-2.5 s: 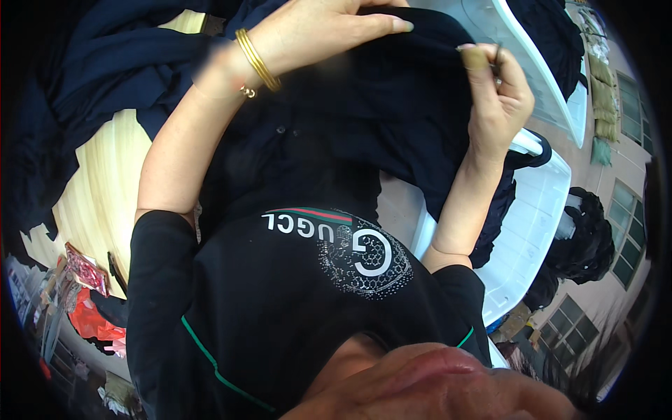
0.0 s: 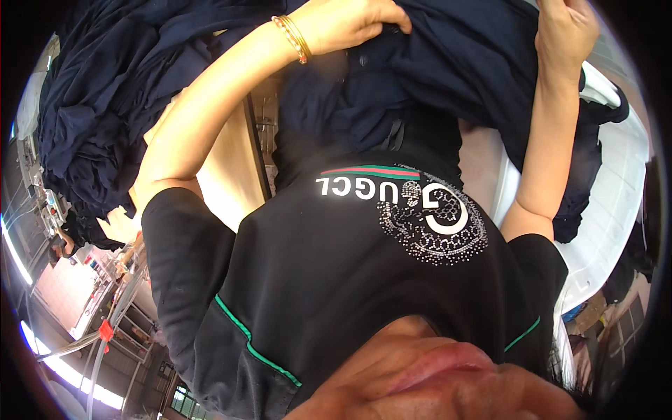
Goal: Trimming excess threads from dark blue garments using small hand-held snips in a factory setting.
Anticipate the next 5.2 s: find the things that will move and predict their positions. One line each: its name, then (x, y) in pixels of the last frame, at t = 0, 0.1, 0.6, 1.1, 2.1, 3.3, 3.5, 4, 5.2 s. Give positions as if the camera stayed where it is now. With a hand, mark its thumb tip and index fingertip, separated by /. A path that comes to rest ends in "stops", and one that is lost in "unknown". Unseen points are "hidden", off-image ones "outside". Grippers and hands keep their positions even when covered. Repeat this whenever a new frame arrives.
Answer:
dark blue buttoned shirt: (441, 63) (448, 54) (424, 3) (433, 13) (427, 9) (424, 19) (421, 20) (423, 26) (420, 19)
left hand: (382, 22)/(403, 23) (395, 7)/(421, 9) outside outside outside outside outside outside outside

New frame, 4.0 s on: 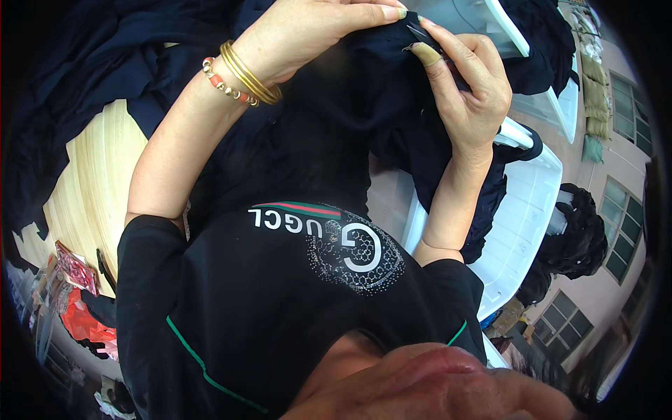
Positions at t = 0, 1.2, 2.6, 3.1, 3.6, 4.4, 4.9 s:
small metal thread snips: (428, 42) (424, 39) hidden hidden hidden (463, 62) (409, 43)
dark blue buttoned shirt: hidden hidden (325, 103) (325, 103) (317, 105) (335, 73) (353, 71)

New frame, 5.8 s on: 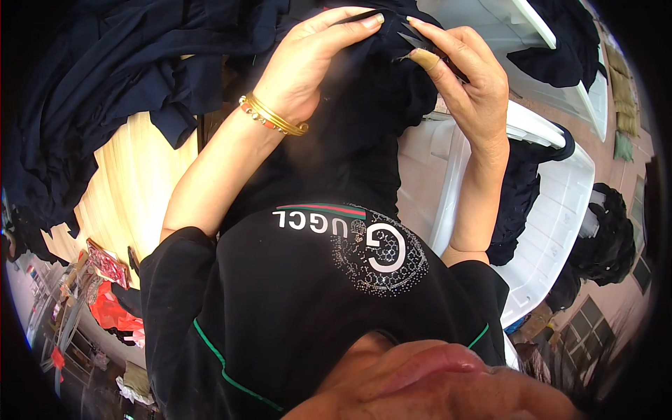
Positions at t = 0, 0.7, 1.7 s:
small metal thread snips: (425, 46) (463, 54) (387, 62)
dark blue buttoned shirt: (368, 79) (364, 83) (340, 105)
left hand: (361, 25)/(371, 15) (367, 45)/(389, 33) (334, 54)/(350, 48)
right hand: (418, 56)/(411, 26) (429, 48)/(428, 40) (382, 77)/(367, 41)

